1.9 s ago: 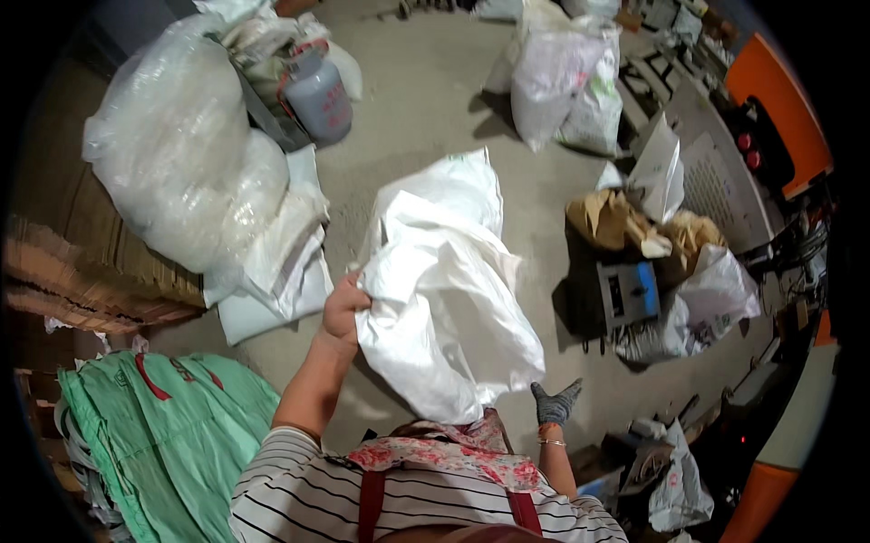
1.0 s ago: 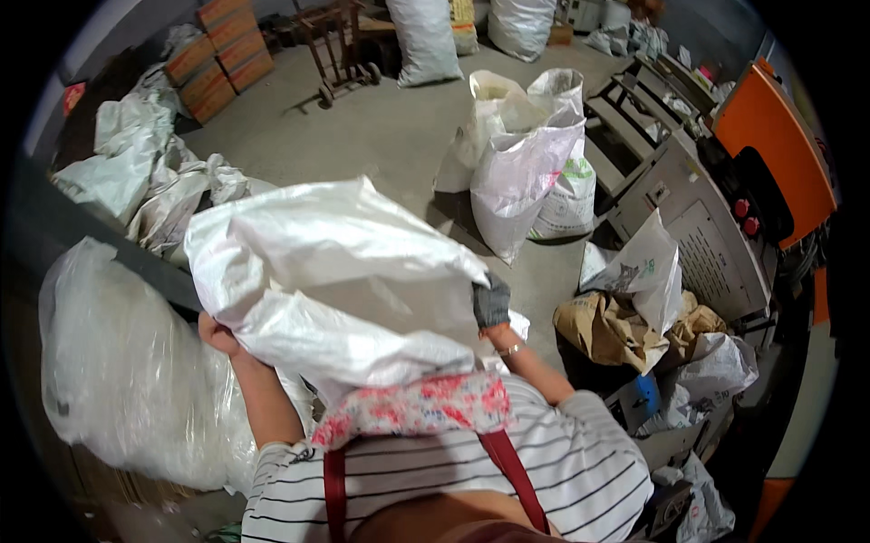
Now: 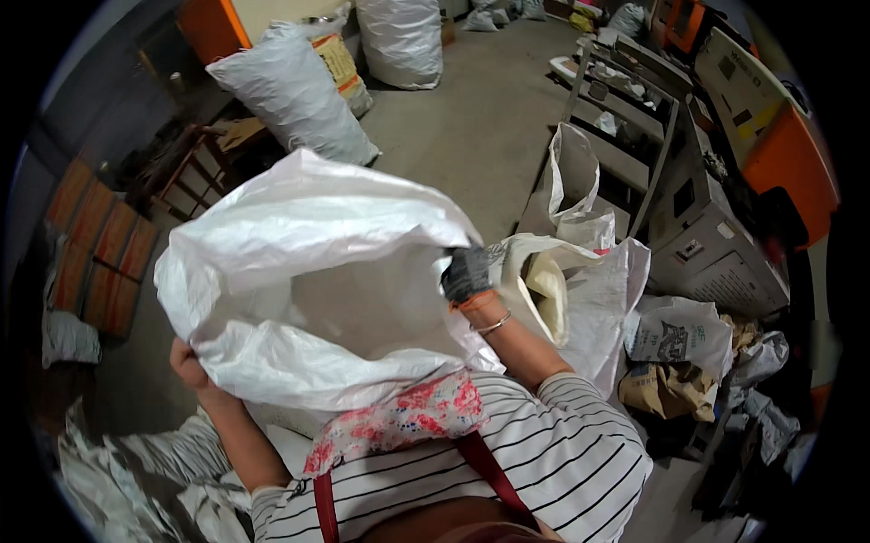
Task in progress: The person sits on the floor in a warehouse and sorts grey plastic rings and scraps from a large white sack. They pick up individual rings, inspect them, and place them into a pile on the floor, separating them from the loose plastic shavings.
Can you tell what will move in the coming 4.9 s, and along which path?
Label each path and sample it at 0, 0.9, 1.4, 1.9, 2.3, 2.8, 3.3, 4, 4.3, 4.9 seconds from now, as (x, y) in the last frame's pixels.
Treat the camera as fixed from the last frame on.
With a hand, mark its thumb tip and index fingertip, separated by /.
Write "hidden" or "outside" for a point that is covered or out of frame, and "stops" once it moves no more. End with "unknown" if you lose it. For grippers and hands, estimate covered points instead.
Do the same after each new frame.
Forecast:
large white woven sack: (326, 285) (397, 65) (427, 18) (455, 1) outside outside outside outside outside (576, 16)
left hand: (189, 333)/(200, 311) (340, 66)/(353, 66) (391, 7)/(399, 12) outside outside outside outside outside outside outside
right hand: (435, 253)/(434, 238) (437, 62)/(437, 61) (471, 15)/(472, 20) (483, 3)/(487, 7) (491, 8)/(503, 6) (499, 22)/(498, 25) (532, 5)/(531, 8) (552, 2)/(552, 5) (561, 4)/(561, 6) (571, 14)/(571, 15)

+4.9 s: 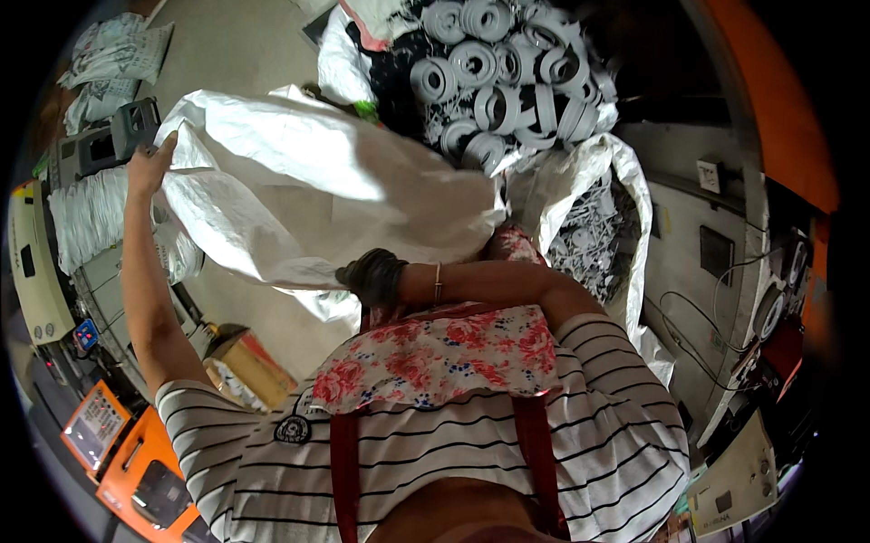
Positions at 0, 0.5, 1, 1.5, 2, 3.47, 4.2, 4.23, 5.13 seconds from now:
large white woven sack: (319, 197) (323, 207) (349, 175) (357, 170) (343, 198) (324, 139) (316, 159) stops
grey plastic ring: hidden hidden hidden hidden hidden (432, 71) (402, 88) (394, 107) (325, 144)
left hand: (173, 139)/(152, 144) (364, 154)/(365, 159) (338, 47)/(338, 53) (416, 87)/(398, 80) (391, 222)/(406, 193) (359, 132)/(345, 117) (381, 118)/(388, 108) (377, 117)/(382, 108) (344, 142)/(336, 143)
right hand: (353, 291)/(349, 280) (415, 192)/(414, 179) (487, 193)/(492, 192) (475, 164)/(480, 163) (439, 164)/(435, 130) (447, 90)/(440, 79) (431, 108)/(427, 100) (427, 104)/(424, 97) (451, 55)/(447, 45)

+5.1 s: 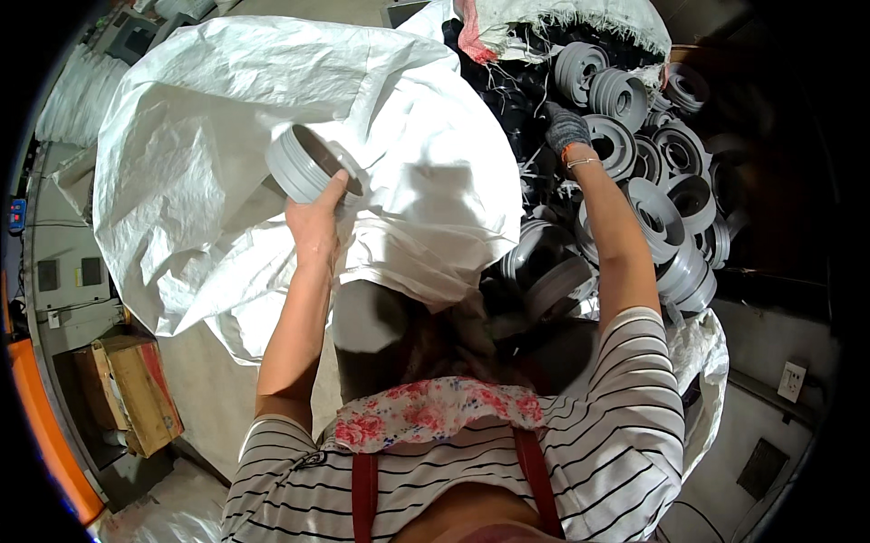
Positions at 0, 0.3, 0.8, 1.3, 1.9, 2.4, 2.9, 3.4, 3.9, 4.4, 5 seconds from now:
grey plastic ring: (313, 166) (398, 154) (389, 160) (477, 194) (490, 230) (493, 220) (494, 212) (490, 208) (334, 142) hidden hidden
grey plastic ring: (606, 147) (606, 147) (606, 147) (606, 147) (606, 147) (606, 147) (606, 147) (606, 147) (595, 167) (526, 179) (420, 192)
black threaded plastic cap: hidden hidden hidden (500, 188) (505, 239) (508, 235) (518, 222) (515, 224) hidden hidden hidden
left hand: (344, 174)/(332, 172) (421, 173)/(416, 166) (413, 165)/(405, 157) (473, 224)/(489, 204) (482, 250)/(486, 259) (485, 253)/(491, 246) (491, 266)/(496, 243) (498, 272)/(489, 247) (399, 194)/(349, 169) (443, 201)/(436, 181) (433, 191)/(428, 180)
right hand: (555, 126)/(553, 109) (550, 122)/(543, 102) (538, 126)/(553, 93) (488, 217)/(513, 151) (503, 256)/(498, 210) (495, 254)/(505, 203) (493, 245)/(514, 201) (495, 242)/(504, 219) (535, 177)/(553, 146) (590, 128)/(558, 120) (531, 122)/(533, 107)

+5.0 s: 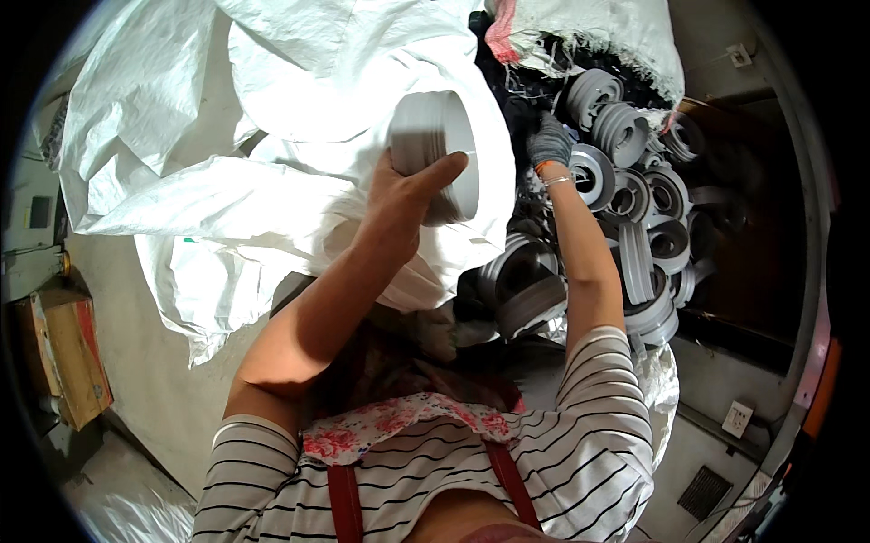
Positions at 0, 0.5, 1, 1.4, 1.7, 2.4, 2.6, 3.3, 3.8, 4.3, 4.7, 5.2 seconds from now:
grey plastic ring: (435, 156) (501, 205) (494, 249) (509, 234) (515, 217) hidden hidden hidden hidden hidden hidden hidden
grey plastic ring: (587, 176) (587, 176) (587, 176) (587, 176) (587, 176) (583, 149) (461, 165) (456, 166) (497, 262) (504, 257) (501, 245) (279, 157)
grey plastic ring: (635, 261) (635, 261) (635, 261) (635, 261) (635, 261) (635, 261) (635, 261) (635, 261) (635, 261) (635, 261) (635, 261) (598, 258)
black threaded plastic cap: hidden (522, 190) (502, 244) (528, 233) (523, 231) hidden hidden hidden hidden hidden hidden hidden
black threaded plastic cap: hidden hidden hidden hidden hidden hidden hidden hidden (513, 259) (526, 257) (527, 230) (278, 163)
left hand: (458, 155)/(447, 146) (482, 215)/(504, 188) (497, 245)/(510, 230) (511, 261)/(515, 218) (511, 262)/(498, 200) (472, 186)/(444, 165) (477, 166)/(469, 161) (487, 187)/(475, 170) (496, 247)/(512, 220) (506, 259)/(520, 228) (509, 261)/(520, 225) (460, 185)/(435, 132)
right hand: (536, 130)/(541, 116) (492, 223)/(537, 161) (496, 268)/(500, 219) (499, 258)/(527, 206) (510, 235)/(524, 213) (545, 161)/(554, 160) (516, 194)/(517, 182) (529, 162)/(561, 123) (517, 271)/(511, 220) (513, 267)/(535, 200) (519, 253)/(526, 232) (625, 237)/(651, 232)

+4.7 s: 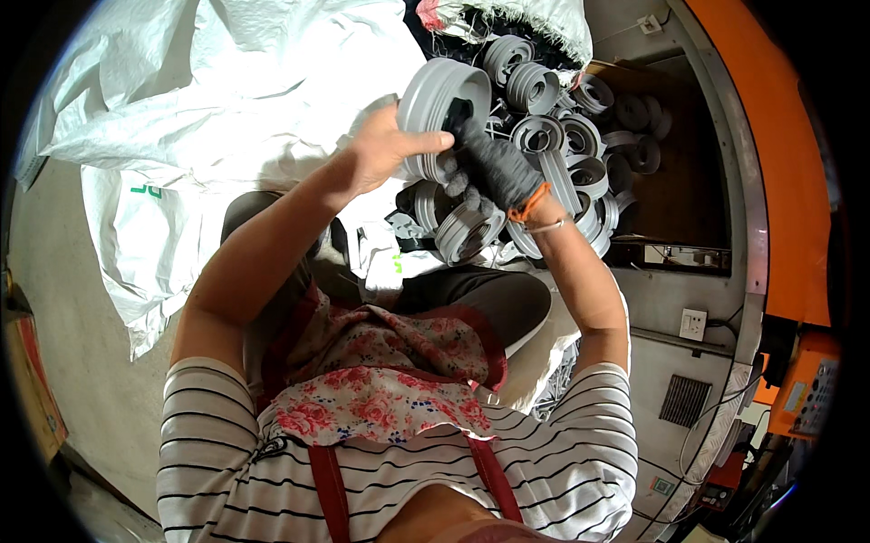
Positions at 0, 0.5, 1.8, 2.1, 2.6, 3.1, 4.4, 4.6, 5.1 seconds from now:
grey plastic ring: (442, 117) (250, 71) hidden hidden hidden hidden hidden hidden hidden
grey plastic ring: (560, 181) (520, 182) (427, 105) (436, 139) (443, 123) (277, 58) hidden hidden hidden
grey plastic ring: hidden hidden hidden hidden (532, 171) (515, 179) (429, 98) (445, 113) (447, 156)
black threaded plastic cap: (459, 117) (248, 76) hidden hidden hidden hidden hidden hidden hidden
black threaded plastic cap: hidden hidden (453, 106) (452, 149) (462, 136) (275, 59) hidden hidden hidden
black threaded plastic cap: hidden hidden hidden hidden hidden hidden (449, 98) (458, 115) (461, 169)
left hand: (448, 141)/(451, 122) (401, 91)/(380, 53) (425, 97)/(439, 96) (434, 122)/(450, 122) (450, 149)/(438, 124) (392, 91)/(395, 66) (437, 100)/(438, 103) (448, 117)/(454, 110) (453, 144)/(466, 140)
right hand: (453, 150)/(454, 143) (541, 163)/(565, 158) (438, 134)/(454, 81) (445, 178)/(449, 113) (439, 150)/(450, 151) (514, 184)/(515, 168) (459, 115)/(469, 89) (449, 138)/(462, 96) (449, 191)/(461, 136)

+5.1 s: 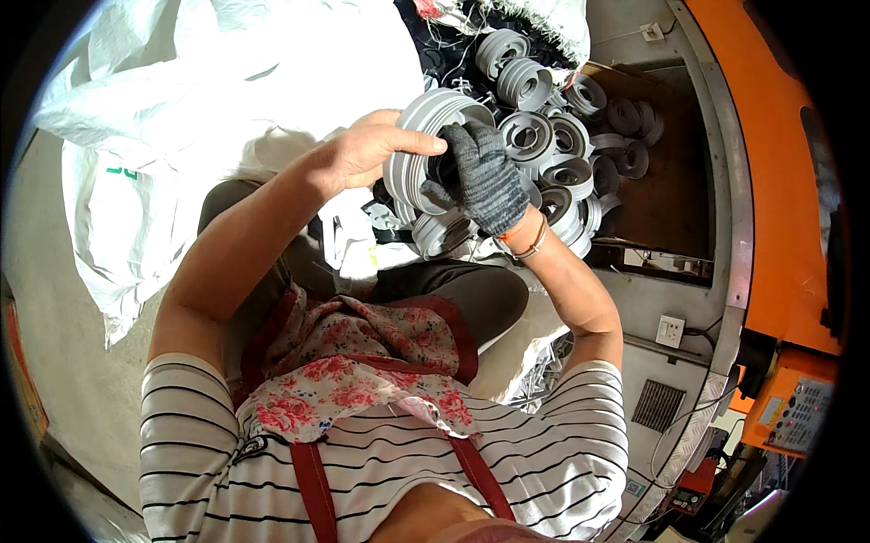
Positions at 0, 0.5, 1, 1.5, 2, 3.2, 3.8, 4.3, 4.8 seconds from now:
grey plastic ring: (432, 149) (442, 121) (451, 121) hidden hidden hidden hidden hidden hidden
grey plastic ring: (443, 231) (443, 231) (443, 231) (460, 215) (385, 77) (431, 154) (440, 132) (344, 88) (261, 62)
grey plastic ring: (423, 189) (423, 189) (423, 189) (423, 189) (423, 189) (423, 189) (423, 189) (423, 189) (443, 147)
black threaded plastic cap: (446, 163) (470, 133) hidden hidden hidden hidden hidden hidden hidden
black threaded plastic cap: hidden hidden hidden hidden hidden (450, 159) (467, 138) hidden hidden
left hand: (440, 137)/(454, 134) (450, 158)/(446, 124) (454, 166)/(439, 112) (432, 187)/(452, 113) (408, 102)/(395, 61) (437, 133)/(454, 127) (447, 149)/(453, 127) (405, 87)/(366, 19) (459, 148)/(443, 134)
right hand: (431, 185)/(448, 129) (440, 148)/(456, 109) (461, 141)/(453, 134) (483, 212)/(486, 185) (382, 207)/(391, 197) (443, 183)/(445, 119) (441, 149)/(459, 110) (452, 148)/(460, 135) (496, 149)/(491, 141)

